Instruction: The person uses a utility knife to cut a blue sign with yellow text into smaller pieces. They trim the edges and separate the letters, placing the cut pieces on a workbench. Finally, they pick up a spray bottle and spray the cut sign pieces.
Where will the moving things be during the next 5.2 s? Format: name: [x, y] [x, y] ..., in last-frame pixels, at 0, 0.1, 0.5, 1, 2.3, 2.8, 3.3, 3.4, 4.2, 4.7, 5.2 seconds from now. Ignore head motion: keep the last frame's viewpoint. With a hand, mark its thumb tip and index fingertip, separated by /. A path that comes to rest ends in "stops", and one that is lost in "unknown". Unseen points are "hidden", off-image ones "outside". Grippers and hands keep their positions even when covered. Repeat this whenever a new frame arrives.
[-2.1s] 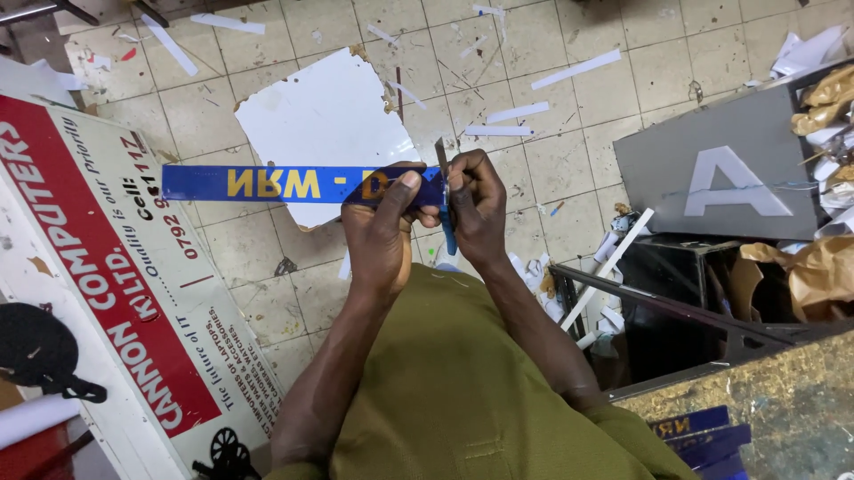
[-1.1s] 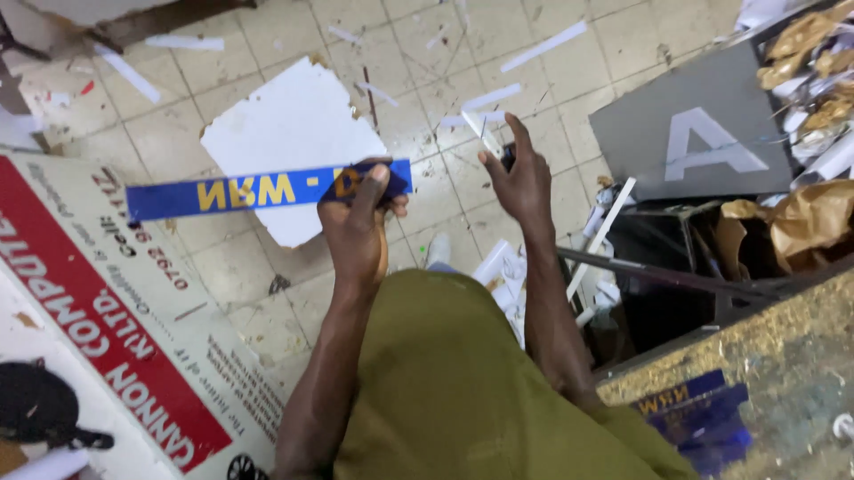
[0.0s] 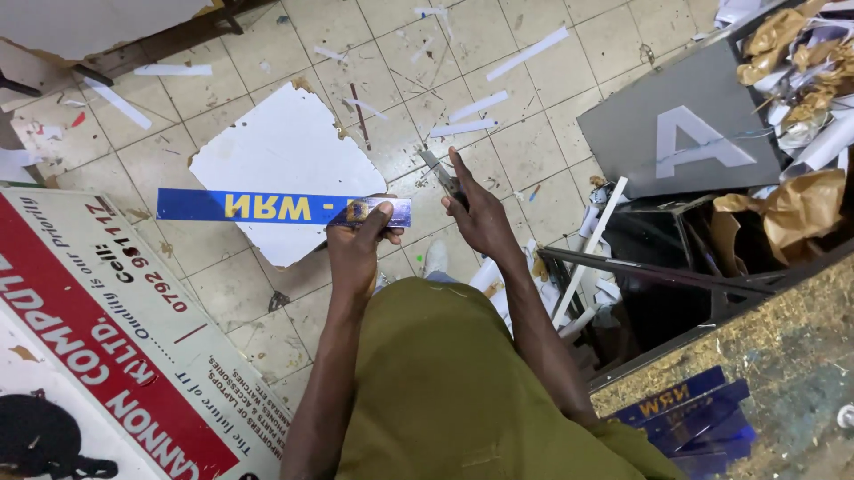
blue sign strip with yellow text: [284, 208] [284, 211] [280, 216] [308, 202] [420, 190] [368, 145] [349, 134] [346, 130] [392, 159] [377, 148] [405, 163]
blue utility knife: [451, 185] [448, 187] [450, 190] [452, 239] [508, 149] [471, 188] [454, 240] [460, 237] [418, 189] [414, 211] [433, 165]
left hand: [387, 210]/[393, 210] [386, 210]/[391, 212] [384, 211]/[387, 215] [417, 206]/[416, 217] [386, 247]/[381, 252] [346, 192]/[360, 171] [358, 143]/[372, 148] [359, 145]/[372, 153] [385, 168]/[405, 201] [368, 160]/[386, 192] [401, 180]/[413, 216]
right hand: [449, 199]/[453, 154] [448, 199]/[439, 166] [452, 206]/[440, 172] [424, 220]/[422, 187] [479, 119]/[480, 107] [469, 141]/[473, 139] [467, 191]/[455, 185] [495, 188]/[463, 190] [423, 156]/[407, 187] [420, 180]/[408, 210] [445, 136]/[422, 162]

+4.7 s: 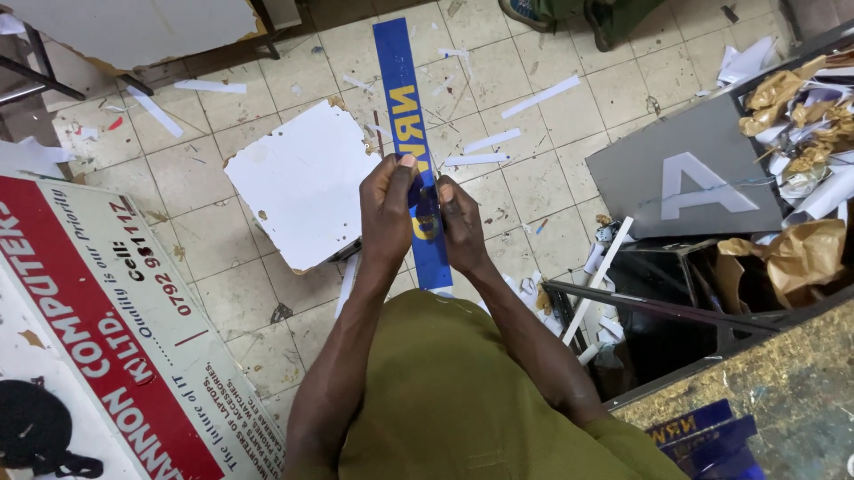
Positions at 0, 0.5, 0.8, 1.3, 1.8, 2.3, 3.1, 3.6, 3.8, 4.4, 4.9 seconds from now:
blue sign strip with yellow text: [412, 151] [438, 165] [435, 163] [413, 151] [415, 151] [414, 148] [398, 138] [405, 141] [398, 141] [382, 147] [371, 141]
blue utility knife: [439, 213] [461, 171] [454, 174] [440, 209] [443, 225] [444, 223] [461, 237] [440, 215] [435, 224] [434, 245] [453, 269]
left hand: [406, 159]/[419, 189] [435, 177]/[442, 212] [432, 173]/[440, 208] [407, 158]/[417, 190] [413, 159]/[419, 190] [408, 159]/[417, 190] [393, 153]/[404, 180] [403, 153]/[414, 181] [395, 151]/[406, 177] [382, 145]/[388, 173] [368, 139]/[377, 163]
right hand: [448, 184]/[433, 213] [476, 144]/[450, 168] [463, 146]/[440, 173] [447, 183]/[428, 211] [455, 197]/[437, 224] [453, 196]/[434, 224] [477, 216]/[442, 230] [447, 179]/[431, 205] [439, 190]/[427, 221] [437, 220]/[429, 253] [445, 250]/[443, 268]

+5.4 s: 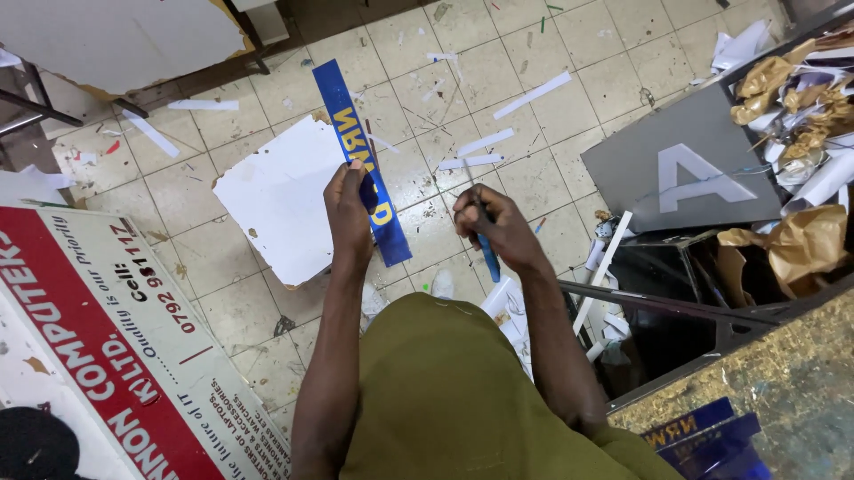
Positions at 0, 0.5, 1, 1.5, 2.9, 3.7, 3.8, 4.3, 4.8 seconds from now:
blue sign strip with yellow text: [362, 161] [378, 176] [358, 161] [340, 158] [367, 224] [344, 261] [341, 260] stops
blue utility knife: [483, 229] [475, 221] [448, 258] [437, 248] [437, 273] [436, 239] [437, 237] [436, 244] [437, 245]
left hand: [359, 161]/[367, 184] [376, 173]/[384, 198] [360, 174]/[373, 197] [390, 213]/[381, 212] [314, 180]/[338, 186] [406, 226]/[425, 222] [407, 229]/[425, 227] [408, 244]/[415, 251] [409, 244]/[418, 254]
right hand: [469, 213]/[461, 209] [447, 213]/[459, 165] [416, 237]/[413, 239] [408, 242]/[413, 238] [413, 280]/[408, 266] [440, 209]/[438, 230] [441, 205]/[441, 231] [436, 212]/[436, 240] [438, 215]/[441, 240]

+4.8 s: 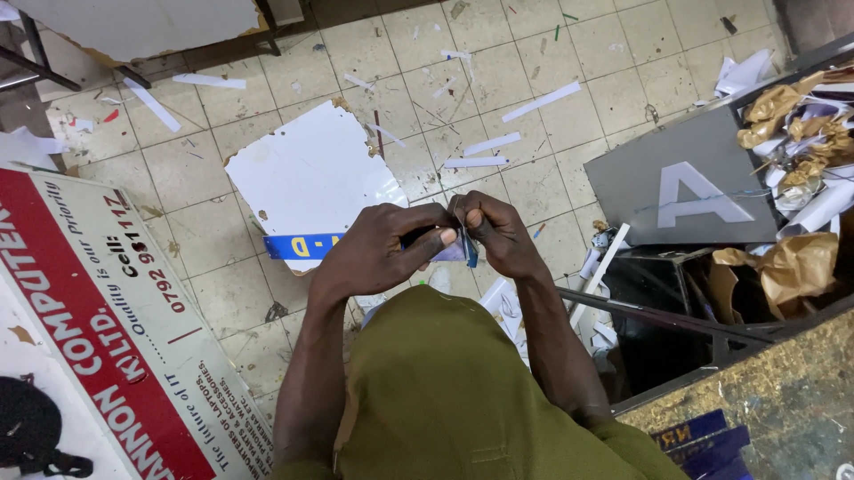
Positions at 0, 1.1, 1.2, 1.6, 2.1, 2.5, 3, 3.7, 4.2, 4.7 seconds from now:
blue sign strip with yellow text: [367, 245] [397, 233] [394, 232] [402, 228] [409, 242] [416, 242] [416, 236] [418, 226] stops
blue utility knife: [467, 236] [450, 210] [454, 201] [466, 194] [469, 190] [474, 192] stops
left hand: [446, 232]/[453, 242] [436, 196]/[433, 194] [432, 194]/[430, 194] [437, 198]/[445, 191] [450, 201]/[462, 199] [458, 211]/[470, 211] [458, 216]/[469, 210] [460, 222]/[470, 220] [456, 220]/[470, 209] [453, 218]/[468, 205]
right hand: [471, 206]/[470, 232] [453, 202]/[449, 179] [456, 201]/[455, 172] [454, 201]/[445, 177] [455, 191]/[448, 179] [468, 185]/[444, 179] [459, 200]/[447, 178] [469, 189]/[443, 181] [471, 189]/[447, 183] [478, 184]/[449, 178]

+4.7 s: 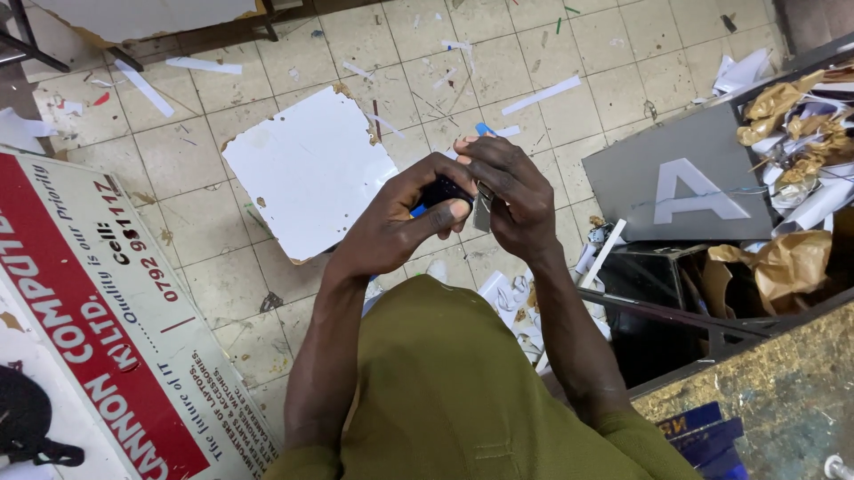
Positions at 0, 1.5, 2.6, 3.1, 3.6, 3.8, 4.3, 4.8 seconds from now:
blue sign strip with yellow text: [422, 209] [425, 210] [426, 215] [379, 198] [343, 186] [337, 191] [383, 219] [384, 220]
blue utility knife: [483, 179] [485, 183] [483, 187] [496, 187] [472, 193] [471, 193] [487, 212] [485, 224]
left hand: [460, 203]/[475, 189] [460, 203]/[475, 191] [466, 211]/[481, 196] [452, 168]/[459, 156] [427, 186]/[450, 135] [426, 192]/[449, 150] [455, 189]/[446, 209] [464, 204]/[450, 219]
right hand: [484, 170]/[455, 162] [490, 174]/[459, 165] [485, 180]/[459, 173] [493, 178]/[481, 170] [454, 184]/[449, 187] [451, 185]/[450, 188] [489, 185]/[471, 197] [492, 182]/[475, 216]

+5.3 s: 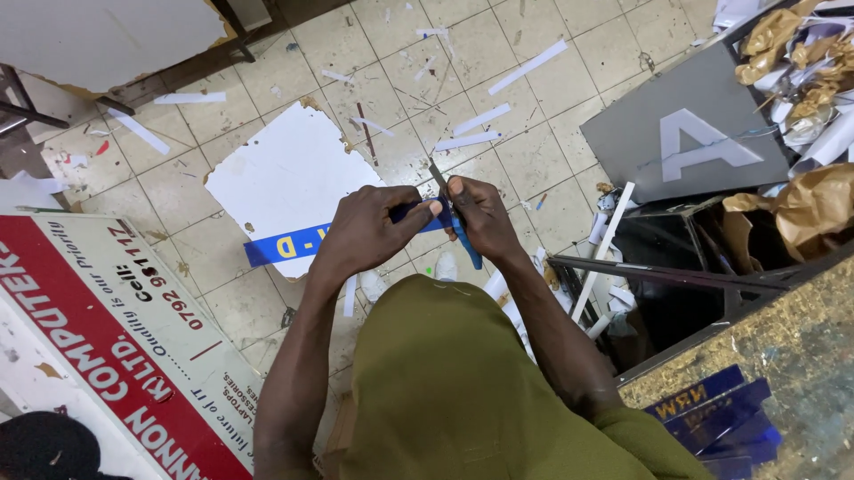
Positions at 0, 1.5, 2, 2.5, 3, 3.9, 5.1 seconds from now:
blue sign strip with yellow text: [350, 235] [365, 241] [400, 232] [499, 206] [631, 149] [711, 136] [733, 184]
blue utility knife: [455, 216] [461, 212] [495, 205] [567, 190] [626, 198] [753, 220] [713, 295]
left hand: [428, 208]/[417, 225] [446, 208]/[422, 243] [482, 203]/[455, 236] [563, 178]/[537, 216] [655, 138]/[634, 157] [767, 168]/[735, 175] [800, 264]/[765, 250]
right hand: [455, 176]/[443, 215] [466, 182]/[459, 221] [502, 177]/[494, 215] [582, 152]/[556, 183] [638, 175]/[637, 169] [776, 215]/[761, 216] [751, 293]/[707, 289]

